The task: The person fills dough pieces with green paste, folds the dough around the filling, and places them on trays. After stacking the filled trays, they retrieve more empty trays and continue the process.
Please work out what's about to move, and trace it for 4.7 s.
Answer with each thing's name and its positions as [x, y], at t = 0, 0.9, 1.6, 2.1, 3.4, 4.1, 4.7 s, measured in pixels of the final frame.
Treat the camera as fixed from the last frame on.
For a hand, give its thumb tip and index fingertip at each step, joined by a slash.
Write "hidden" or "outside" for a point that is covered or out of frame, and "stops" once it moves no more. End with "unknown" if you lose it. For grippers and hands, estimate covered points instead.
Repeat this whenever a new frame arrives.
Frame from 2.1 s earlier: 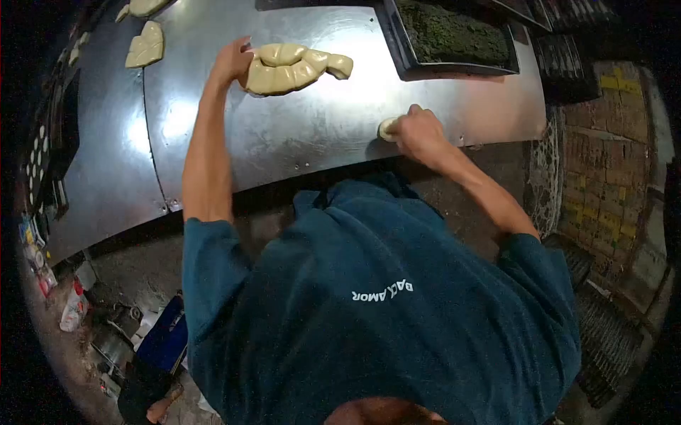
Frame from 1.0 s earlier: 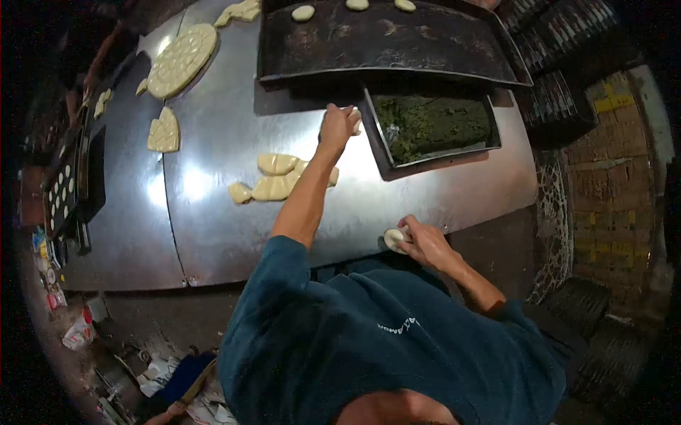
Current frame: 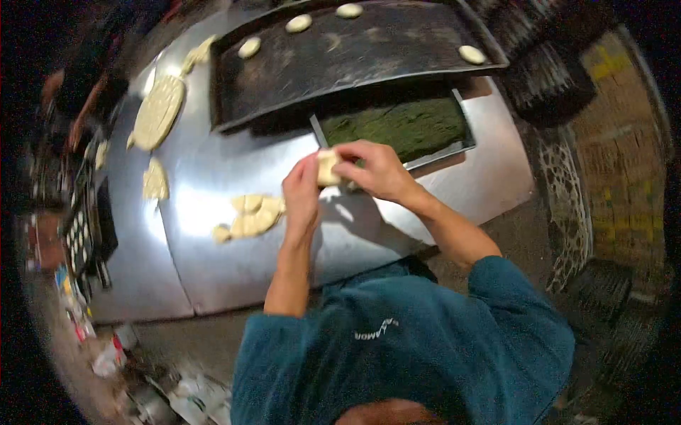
pale dough piece: [328, 167] [274, 257] [326, 164] [301, 170] [355, 140] [268, 224] [346, 254]
left hand: [312, 159]/[323, 154] [270, 262]/[274, 255] [311, 158]/[325, 157] [293, 168]/[300, 166] [348, 149]/[345, 128] [232, 216]/[264, 213] [325, 295]/[330, 279]
right hand: [337, 168]/[337, 153] [338, 138]/[329, 130] [338, 152]/[336, 145] [350, 151]/[349, 150] [371, 154]/[369, 142] [261, 230]/[256, 222] [352, 261]/[348, 259]

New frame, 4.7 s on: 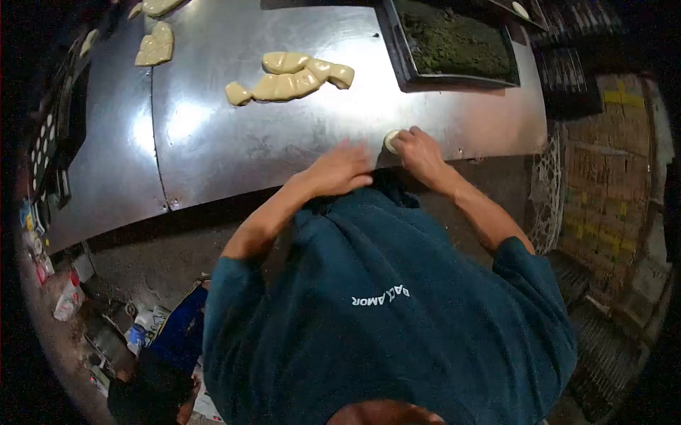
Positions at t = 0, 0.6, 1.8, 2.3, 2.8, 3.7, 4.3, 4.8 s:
pale dough piece: [393, 140] [386, 141] outside stops
pale dough piece: [237, 93] [241, 94] [394, 57] [427, 60] [331, 108] [447, 33] [467, 35] [456, 14]
left hand: [365, 181]/[373, 164] [239, 89]/[229, 91] [396, 48]/[393, 49] [421, 42]/[414, 55] [329, 106]/[330, 104] [436, 26]/[440, 31] [462, 38]/[460, 33] outside/[446, 10]
right hand: [405, 146]/[400, 144] [377, 124]/[383, 108] outside [440, 31]/[429, 53] [419, 24]/[417, 24] [458, 36]/[457, 25] [483, 37]/[482, 32] [462, 15]/outside

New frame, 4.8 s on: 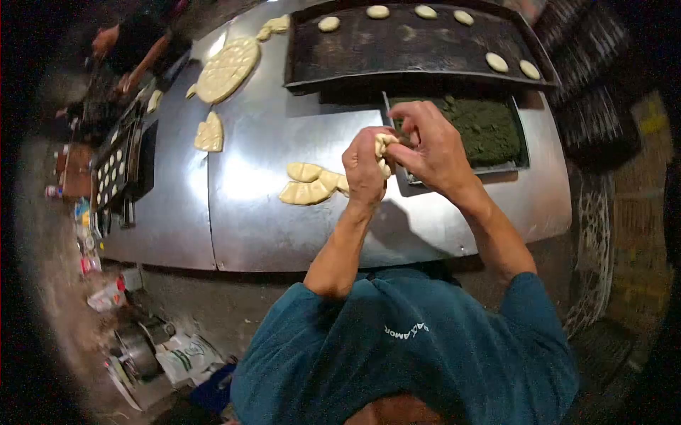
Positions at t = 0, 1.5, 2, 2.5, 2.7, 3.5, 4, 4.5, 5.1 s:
pale dough piece: [384, 149] [360, 237] [383, 233] [407, 228] [461, 77] [453, 57] stops
pale dough piece: [288, 193] [288, 193] [294, 197] [246, 243] [272, 236] [379, 209] [315, 229] [341, 178] [439, 138]
left hand: [363, 129]/[390, 136] [344, 227]/[349, 221] [294, 200]/[286, 194] [238, 237]/[243, 236] [265, 227]/[269, 225] [357, 190]/[361, 205] [315, 229]/[316, 220] [337, 173]/[344, 171] [434, 131]/[439, 129]
right hand: [393, 145]/[392, 123] [367, 252]/[360, 247] [345, 225]/[344, 201] [412, 220]/[417, 199] [463, 84]/[467, 74] [388, 176]/[389, 197] [404, 123]/[396, 114] [410, 136]/[413, 133] [458, 134]/[450, 123]

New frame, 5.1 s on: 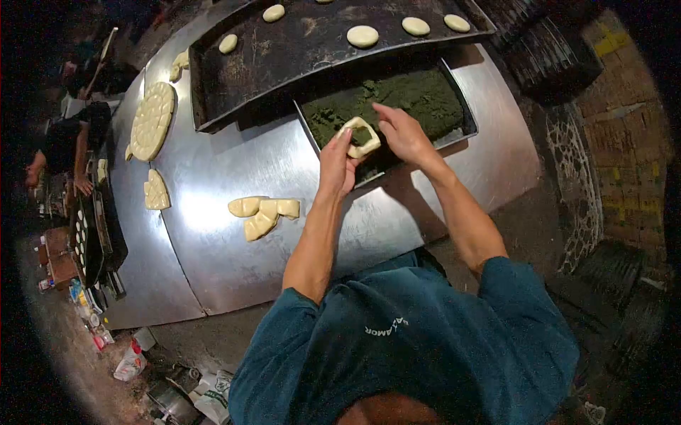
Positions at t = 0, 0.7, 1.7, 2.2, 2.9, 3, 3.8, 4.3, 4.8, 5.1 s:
pale dough piece: [360, 138] [285, 200] [313, 271] [316, 282] [278, 67] [277, 53] [291, 62] stops
pale dough piece: [252, 228] [252, 228] [252, 228] [251, 229] [236, 277] [245, 273] [307, 235] [266, 266] [263, 257] [277, 211]
left hand: [352, 133]/[358, 127] [266, 184]/[289, 178] [334, 287]/[333, 274] [238, 237]/[236, 230] [225, 276]/[228, 271] [234, 272]/[237, 266] [277, 234]/[286, 231] [261, 271]/[263, 263] [258, 258]/[252, 247] [267, 212]/[274, 205]
right hand: [379, 126]/[369, 116] [293, 193]/[287, 175] [327, 271]/[319, 268] [291, 255]/[281, 234] [285, 75]/[291, 62] [287, 64]/[291, 56] [294, 240]/[298, 242] [321, 147]/[305, 134] [337, 144]/[333, 140] [344, 147]/[347, 145]

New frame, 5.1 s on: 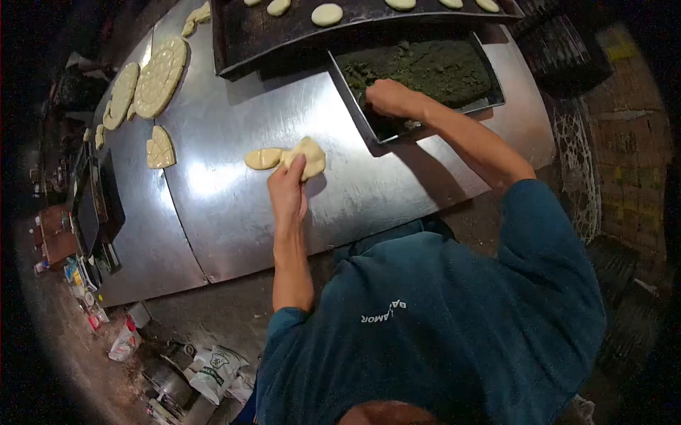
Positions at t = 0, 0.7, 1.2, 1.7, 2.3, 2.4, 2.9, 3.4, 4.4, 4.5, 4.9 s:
pale dough piece: [305, 158] [384, 87] [394, 84] [231, 217] [266, 225] [277, 226] [325, 228] [362, 230] [256, 46] stops
pale dough piece: [283, 175] [283, 175] [283, 175] [283, 175] [283, 175] [283, 175] [281, 203] [261, 238] [290, 209] [293, 206] [308, 192]
left hand: [298, 157]/[303, 151] [378, 79]/[384, 77] [393, 108]/[382, 84] [201, 201]/[240, 198] [249, 219]/[280, 213] [301, 212]/[313, 206] [274, 203]/[268, 200] [253, 236]/[250, 227] [253, 179]/[265, 178] [272, 186]/[289, 186] [299, 193]/[306, 185]
right hand: [377, 100]/[379, 100] [400, 80]/[398, 68] [407, 106]/[402, 90] [247, 228]/[225, 227] [284, 250]/[262, 244] [322, 241]/[305, 233] [315, 212]/[308, 187] [365, 230]/[367, 218] [264, 189]/[272, 182] [285, 175]/[296, 181] [347, 173]/[342, 166]

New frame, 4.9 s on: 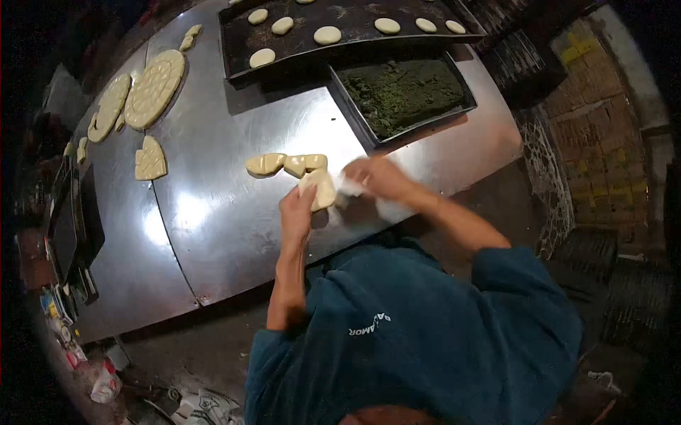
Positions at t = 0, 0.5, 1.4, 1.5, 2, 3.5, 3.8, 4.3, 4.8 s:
pale dough piece: [318, 189] [301, 185] [386, 93] [383, 94] [369, 99] [265, 208] [306, 209] [355, 211] [356, 214]
left hand: [313, 186]/[317, 180] [298, 179]/[297, 173] [378, 83]/[384, 85] [378, 83]/[385, 84] [369, 90]/[369, 87] [227, 200]/[263, 190] [260, 189]/[291, 185] [254, 244]/[259, 237] [285, 203]/[287, 210]
right hand: [358, 166]/[352, 160] [369, 100]/[366, 97] [400, 86]/[399, 71] [395, 87]/[394, 69] [385, 85]/[380, 75] [274, 219]/[269, 212] [280, 219]/[269, 216] [356, 211]/[347, 199] [345, 206]/[343, 187]

